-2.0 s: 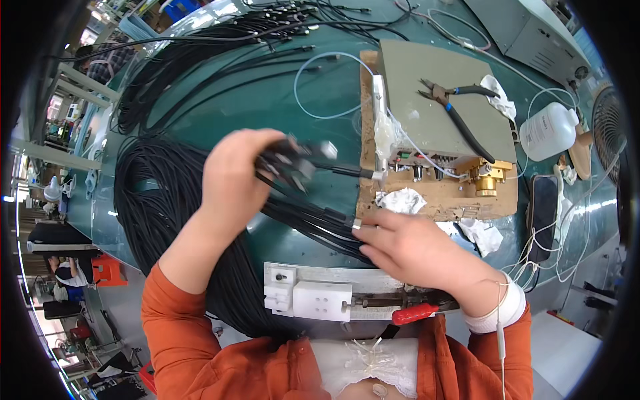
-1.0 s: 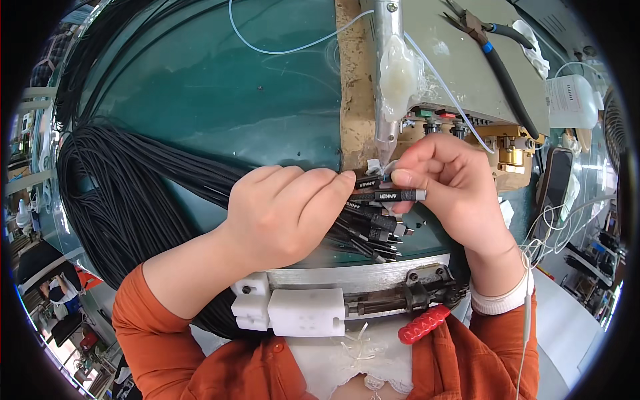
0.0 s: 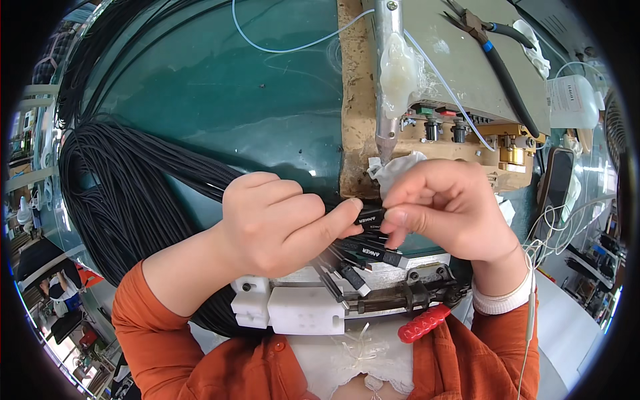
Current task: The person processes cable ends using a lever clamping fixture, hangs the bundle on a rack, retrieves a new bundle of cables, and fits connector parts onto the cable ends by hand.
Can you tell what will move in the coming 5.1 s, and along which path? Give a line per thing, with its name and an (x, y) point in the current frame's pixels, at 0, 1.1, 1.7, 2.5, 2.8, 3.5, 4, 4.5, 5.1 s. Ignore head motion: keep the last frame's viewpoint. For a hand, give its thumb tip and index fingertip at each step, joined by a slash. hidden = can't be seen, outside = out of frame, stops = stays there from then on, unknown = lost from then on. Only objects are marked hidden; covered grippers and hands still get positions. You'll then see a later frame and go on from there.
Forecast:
left hand: (333, 228)/(345, 201) (319, 191)/(345, 165) (333, 218)/(345, 191) (336, 198)/(346, 175) (316, 201)/(344, 173) (342, 209)/(350, 187) (345, 214)/(352, 189) (324, 203)/(340, 187) (312, 196)/(346, 173)
right hand: (397, 214)/(391, 204) (402, 168)/(403, 167) (401, 201)/(395, 196) (394, 176)/(394, 167) (399, 169)/(402, 164) (394, 196)/(395, 189) (381, 233)/(370, 217) (416, 202)/(419, 199) (398, 180)/(399, 168)

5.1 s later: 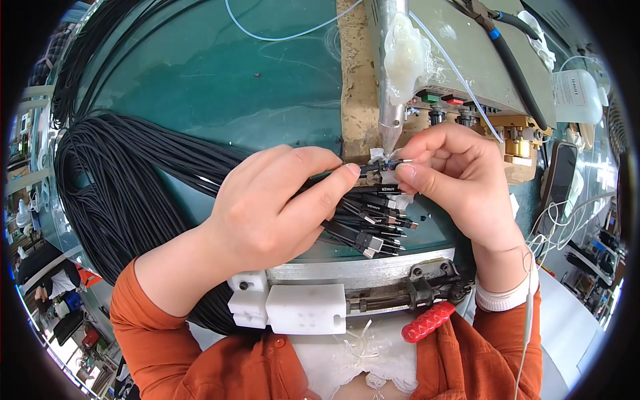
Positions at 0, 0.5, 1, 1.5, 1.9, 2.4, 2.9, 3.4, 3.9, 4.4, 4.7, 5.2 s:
left hand: (311, 189)/(347, 165) (321, 199)/(352, 178) (344, 214)/(352, 188) (339, 226)/(342, 201) (332, 186)/(344, 173) (335, 179)/(350, 161) (343, 176)/(350, 155) (341, 220)/(347, 201) (347, 214)/(356, 189) (325, 185)/(360, 157) (298, 183)/(360, 150) (303, 180)/(360, 152)
right hand: (403, 172)/(403, 160) (404, 187)/(403, 174) (393, 213)/(394, 201) (401, 244)/(395, 225) (397, 171)/(395, 159) (404, 170)/(400, 161) (405, 178)/(403, 170) (386, 215)/(388, 213) (386, 238)/(374, 226) (402, 167)/(401, 166) (410, 162)/(407, 159) (402, 177)/(409, 170)

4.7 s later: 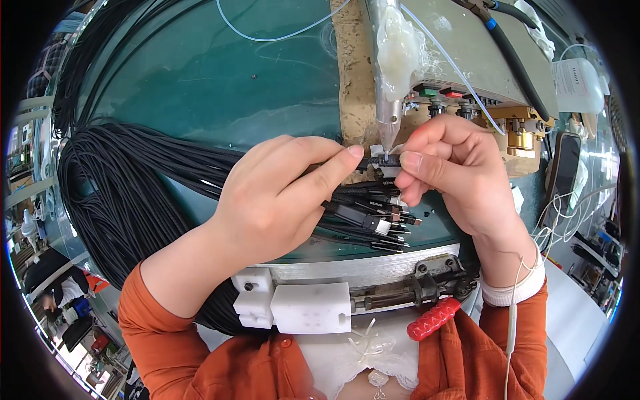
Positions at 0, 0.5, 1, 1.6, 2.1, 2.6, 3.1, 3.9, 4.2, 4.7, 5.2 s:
bundle of black cables: (146, 179) (147, 178) (146, 179) (144, 181) (143, 182) (145, 182) (137, 201) (142, 248) (145, 286) (165, 301) (162, 290)
lever clamp fixture with red handle: (353, 291) (353, 291) (353, 291) (353, 291) (353, 291) (353, 291) (353, 291) (376, 299) (405, 276) (397, 267) (392, 275)
left hand: (298, 183)/(358, 147) (303, 179)/(358, 149) (323, 195)/(352, 185) (348, 219)/(357, 201) (336, 180)/(357, 153) (334, 181)/(363, 151) (333, 198)/(354, 173) (290, 221)/(299, 200) (289, 264)/(300, 246) (282, 325)/(310, 314) (271, 329)/(295, 307)
right hand: (409, 158)/(406, 155) (402, 173)/(409, 165) (401, 185)/(393, 178) (393, 239)/(386, 223) (401, 160)/(397, 156) (406, 163)/(407, 160) (398, 185)/(395, 178) (432, 308)/(463, 307) (486, 256)/(499, 258) (589, 247)/(557, 253) (495, 261)/(500, 264)

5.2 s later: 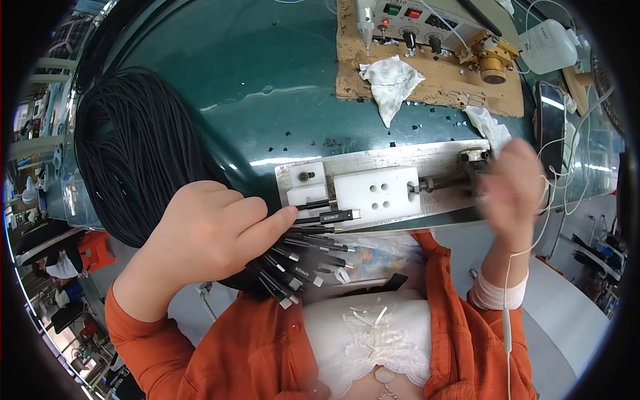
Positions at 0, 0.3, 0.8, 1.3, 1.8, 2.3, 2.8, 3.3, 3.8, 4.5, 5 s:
left hand: (255, 245)/(285, 212) (261, 237)/(300, 211) (248, 239)/(276, 209) (269, 230)/(297, 209) (253, 248)/(282, 208) (254, 239)/(288, 209) (267, 231)/(295, 207) (250, 248)/(264, 218) (276, 232)/(294, 212) (262, 244)/(295, 212) (235, 254)/(256, 223)
right hand: (491, 166)/(500, 180) (526, 166)/(518, 176) (474, 169)/(489, 183) (571, 167)/(543, 178) (548, 167)/(529, 178) (484, 172)/(499, 178) (585, 165)/(558, 175) (551, 163)/(531, 176) (585, 168)/(553, 171) (581, 169)/(555, 178) (525, 164)/(527, 178)

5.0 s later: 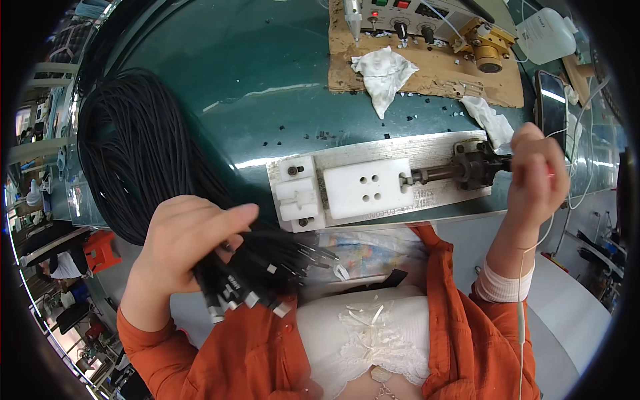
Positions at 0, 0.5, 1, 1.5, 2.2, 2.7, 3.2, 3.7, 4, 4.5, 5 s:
left hand: (231, 248)/(249, 215) (273, 223)/(287, 205) (273, 219)/(292, 191) (242, 231)/(289, 191) (256, 228)/(292, 200) (245, 242)/(275, 224) (255, 225)/(290, 201) (244, 229)/(288, 201) (257, 224)/(299, 196) (265, 221)/(283, 206) (246, 233)/(257, 212)
right hand: (521, 151)/(524, 166) (542, 153)/(530, 162) (472, 166)/(494, 171) (547, 163)/(521, 167) (590, 167)/(551, 164) (520, 152)/(527, 162) (533, 158)/(531, 166) (562, 172)/(528, 163) (566, 160)/(543, 170) (552, 170)/(518, 161) (501, 165)/(507, 166)

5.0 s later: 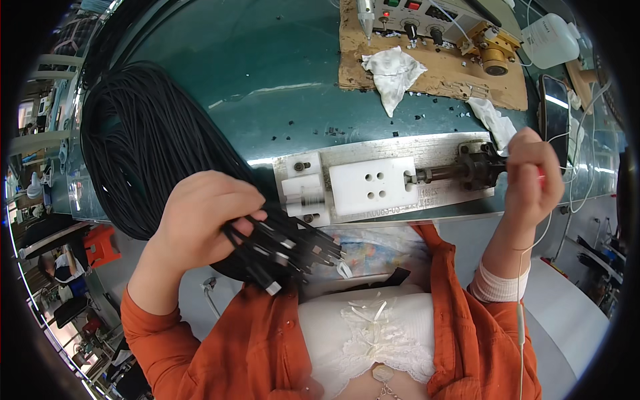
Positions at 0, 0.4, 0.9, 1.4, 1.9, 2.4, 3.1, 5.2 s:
bundle of black cables: (166, 163) (167, 161) (167, 164) (165, 170) (169, 161) (171, 164) (148, 163) (174, 152)
lever clamp fixture with red handle: (387, 178) (388, 179) (390, 179) (390, 176) (388, 178) (388, 181) (368, 192) (355, 173)
left hand: (254, 225)/(268, 203) (278, 218)/(296, 197) (280, 230)/(321, 189) (274, 211)/(277, 203) (272, 241)/(264, 210) (276, 220)/(302, 202) (216, 130)/(215, 126) (149, 148)/(146, 139)
right hand: (508, 164)/(513, 166) (580, 165)/(547, 160) (591, 161)/(564, 154) (552, 151)/(539, 163) (522, 145)/(532, 160) (564, 152)/(556, 176) (431, 216)/(451, 194) unknown

